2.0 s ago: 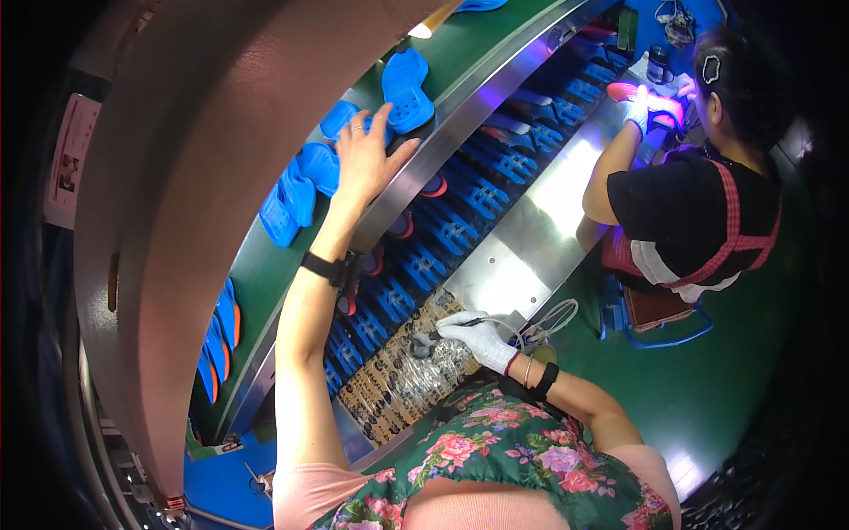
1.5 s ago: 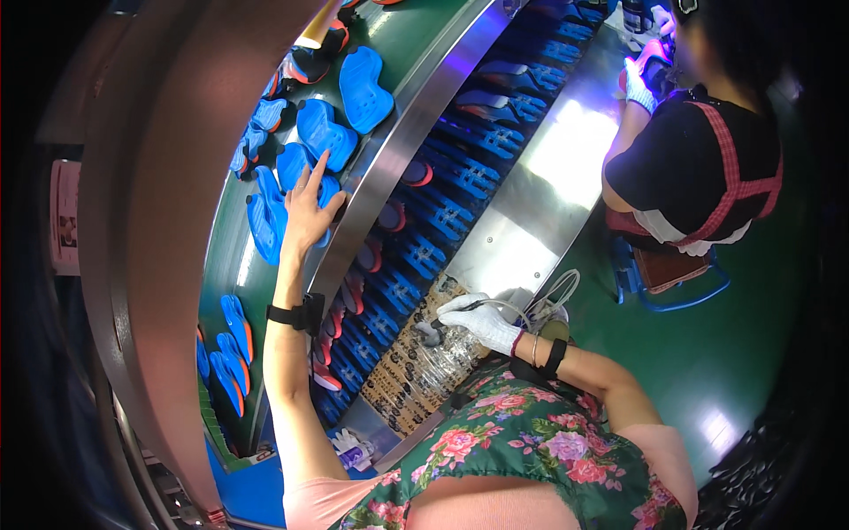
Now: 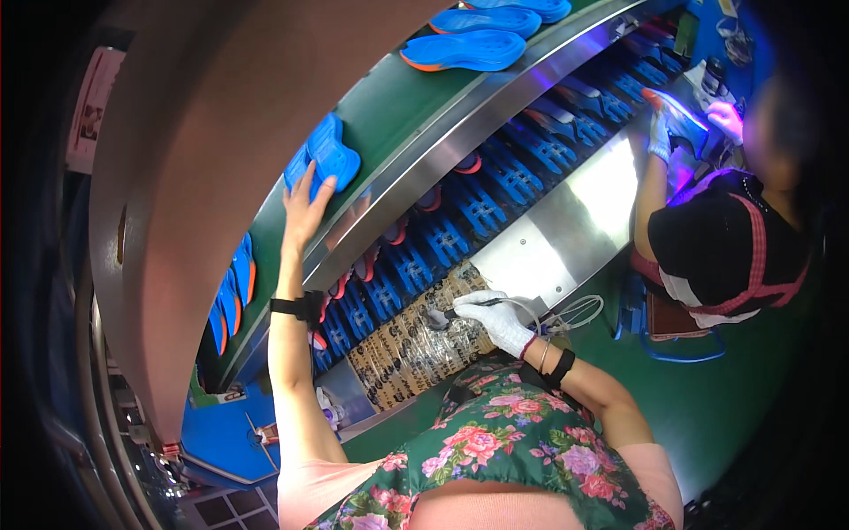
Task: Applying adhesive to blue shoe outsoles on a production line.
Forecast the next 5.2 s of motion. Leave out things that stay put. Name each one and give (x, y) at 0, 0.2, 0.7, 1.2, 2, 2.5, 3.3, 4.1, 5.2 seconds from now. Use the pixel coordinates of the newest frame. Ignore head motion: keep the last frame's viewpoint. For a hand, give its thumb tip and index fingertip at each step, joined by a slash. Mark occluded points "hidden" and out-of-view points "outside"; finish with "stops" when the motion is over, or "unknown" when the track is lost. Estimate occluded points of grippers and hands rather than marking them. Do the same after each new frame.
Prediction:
glue brush with feed tube: (462, 311) (456, 317) (449, 333) (442, 315) (348, 364) (339, 358) (352, 373) (353, 393) (367, 394)
blue outsole with orange trim: (300, 170) (315, 183) (277, 276) (314, 341) (338, 379) (347, 369) (367, 361) (356, 370) (328, 366)
blue outsole with orange trim: (333, 150) (345, 151) (330, 183) (330, 183) (330, 183) (330, 183) hidden hidden hidden
left hand: (336, 182)/(311, 161) (343, 195)/(317, 176) (269, 279)/(269, 275) (327, 345)/(331, 313) (336, 364)/(372, 345) (331, 357)/(366, 326) (353, 363)/(394, 329) (334, 366)/(373, 332) (314, 361)/(361, 353)
right hand: (461, 309)/(457, 303) (460, 315)/(457, 308) (456, 329)/(453, 322) (447, 313)/(446, 302) (354, 372)/(349, 355) (351, 370)/(342, 361) (370, 393)/(349, 386) (366, 402)/(354, 397) (379, 410)/(365, 406)

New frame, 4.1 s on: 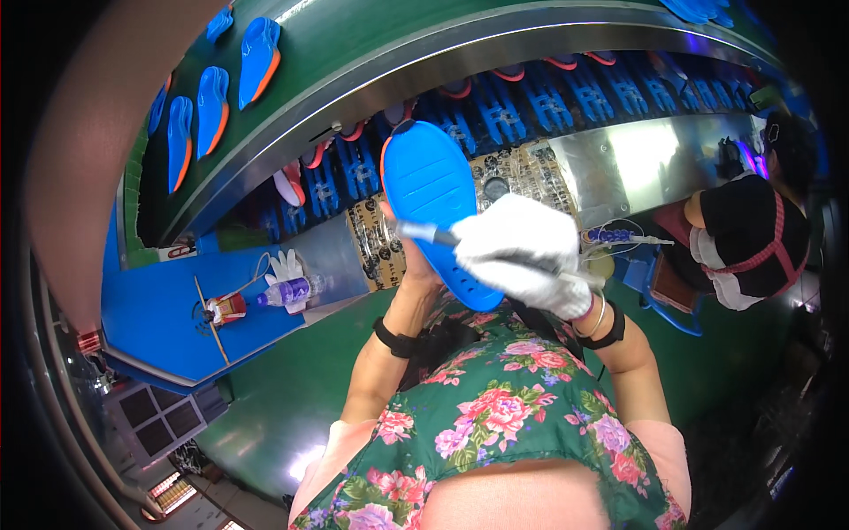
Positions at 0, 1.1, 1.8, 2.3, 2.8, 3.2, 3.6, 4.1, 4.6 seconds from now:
glue brush with feed tube: (458, 241) (468, 248) (469, 268) (461, 297) (493, 255) (509, 234) (505, 236) (492, 180) (495, 183)
blue outsole with orange trim: (438, 212) (407, 190) (419, 190) (452, 199) (447, 202) (470, 220) (456, 214) (466, 209) (463, 189)
left hand: (375, 207)/(433, 177) (345, 194)/(439, 192) (352, 178)/(446, 167) (392, 158)/(475, 177) (393, 163)/(465, 167) (435, 214)/(471, 209) (393, 224)/(465, 193) (421, 214)/(481, 197) (418, 196)/(483, 174)
right hand: (471, 260)/(465, 247) (474, 279)/(468, 266) (480, 291)/(471, 283) (479, 319)/(465, 313) (505, 268)/(501, 253) (514, 245)/(512, 230) (511, 254)/(513, 239) (518, 244)/(516, 219) (509, 216)/(508, 205)

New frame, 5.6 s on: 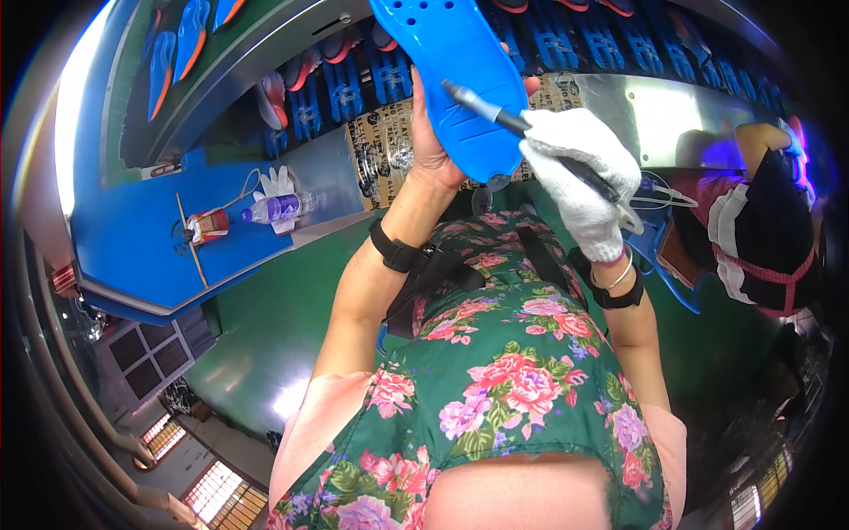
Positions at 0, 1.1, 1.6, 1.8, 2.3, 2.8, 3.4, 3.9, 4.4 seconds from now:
glue brush with feed tube: (512, 123) (483, 177) (491, 207) (499, 188) (488, 177) (530, 124) (591, 122) (546, 151) (562, 160)
blue outsole with orange trim: (458, 73) (480, 69) (512, 75) (526, 81) (506, 70) (490, 80) (347, 20) outside outside
left hand: (399, 67)/(492, 46) (411, 48)/(505, 57) (437, 51)/(519, 77) (454, 59)/(523, 89) (435, 47)/(520, 67) (436, 68)/(508, 75) (262, 93)/(392, 5) outside outside
right hand: (528, 158)/(528, 133) (503, 210)/(493, 199) (514, 235)/(503, 223) (524, 229)/(507, 215) (508, 212)/(507, 197) (547, 137)/(543, 118) (603, 140)/(605, 120) (558, 158)/(559, 142) (572, 167)/(574, 152)

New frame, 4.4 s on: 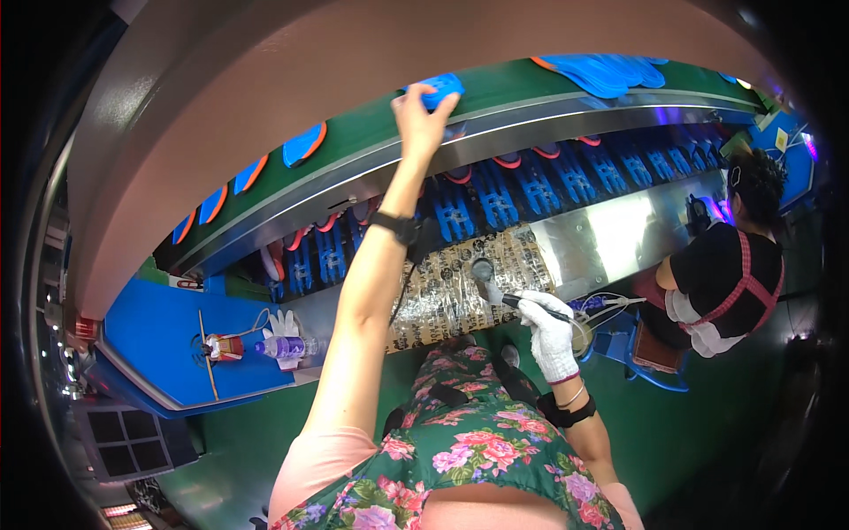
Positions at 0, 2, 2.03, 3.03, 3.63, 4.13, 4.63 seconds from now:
glue brush with feed tube: (517, 302) (460, 270) (455, 277) (442, 324) (451, 328) (449, 353) (487, 286)
blue outsole with orange trim: (435, 91) (445, 280) (446, 279) (411, 262) (426, 263) (451, 273) (437, 274)
left hand: (453, 101)/(428, 93) (381, 269)/(446, 246) (382, 268)/(444, 247) (343, 268)/(424, 266) (352, 245)/(432, 239) (395, 231)/(465, 252) (408, 253)/(456, 253)
right hand: (525, 306)/(526, 294) (477, 298)/(473, 287) (471, 306)/(466, 294) (457, 344)/(451, 335) (465, 349)/(458, 341) (466, 368)/(456, 362) (499, 298)/(495, 285)

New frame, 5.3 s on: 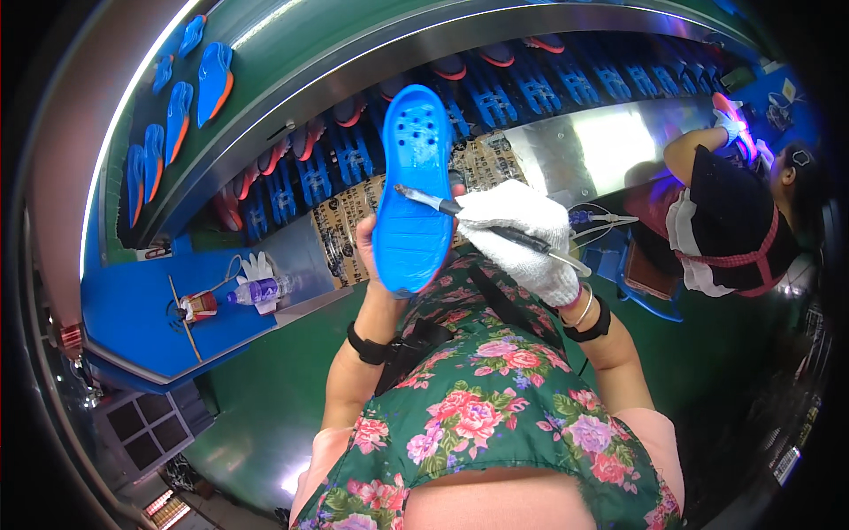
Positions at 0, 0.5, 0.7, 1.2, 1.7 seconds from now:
glue brush with feed tube: (458, 211) (430, 172) (416, 180) (410, 219) (424, 193)
blue outsole with orange trim: (414, 189) (416, 196) (417, 197) (392, 188) (374, 165)
left hand: (360, 209)/(427, 173) (379, 212)/(437, 183) (392, 222)/(439, 193) (368, 209)/(428, 178) (344, 190)/(410, 149)
right hand: (471, 231)/(468, 214) (458, 219)/(441, 191) (452, 235)/(428, 216) (436, 238)/(428, 224) (440, 231)/(436, 215)

